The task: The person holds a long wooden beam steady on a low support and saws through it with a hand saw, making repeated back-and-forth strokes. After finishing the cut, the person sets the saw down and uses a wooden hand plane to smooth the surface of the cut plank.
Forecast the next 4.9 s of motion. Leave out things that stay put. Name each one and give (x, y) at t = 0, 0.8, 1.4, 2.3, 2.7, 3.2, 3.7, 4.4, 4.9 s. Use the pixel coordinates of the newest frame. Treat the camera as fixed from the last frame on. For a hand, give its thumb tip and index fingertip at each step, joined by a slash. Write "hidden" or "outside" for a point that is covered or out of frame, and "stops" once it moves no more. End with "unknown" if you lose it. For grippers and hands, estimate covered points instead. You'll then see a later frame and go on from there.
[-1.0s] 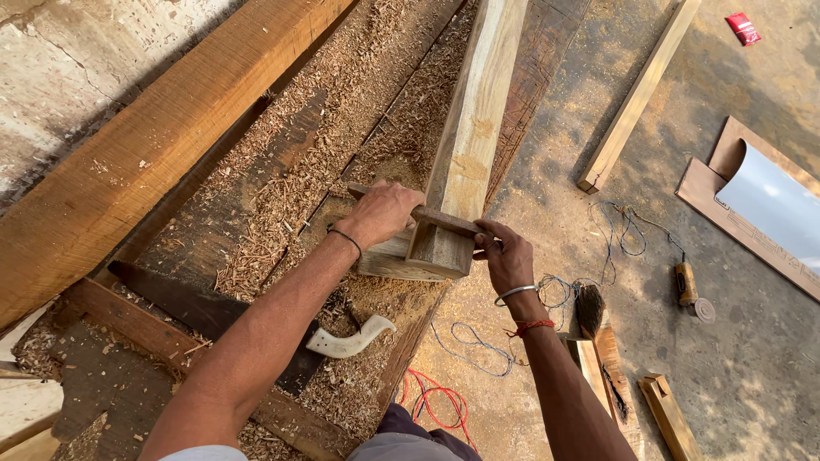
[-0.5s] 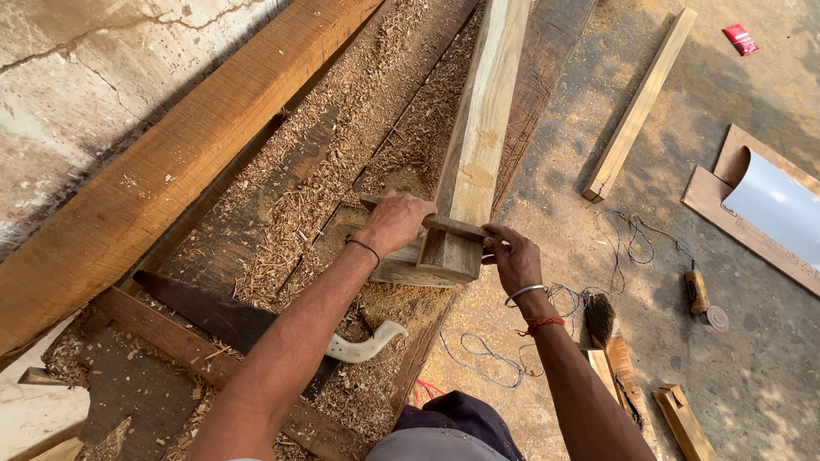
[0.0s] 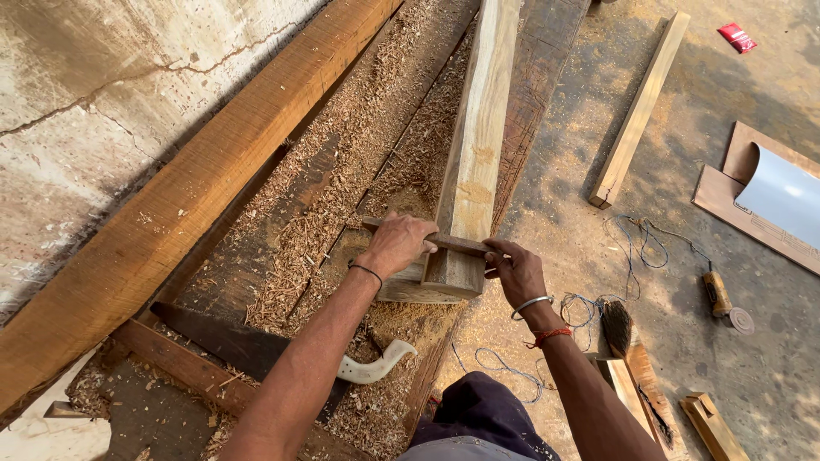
long flat rasp file: (437, 239) (424, 242) (424, 250) (428, 260) stops
left hand: (434, 253)/(432, 237) (419, 253)/(425, 243) (411, 262)/(422, 252) (416, 269)/(425, 260) (413, 271)/(423, 261) (413, 272)/(422, 262) (412, 271)/(424, 256) stops
right hand: (489, 254)/(485, 241) (484, 252)/(478, 241) (483, 262)/(478, 247) (484, 277)/(481, 261) stops

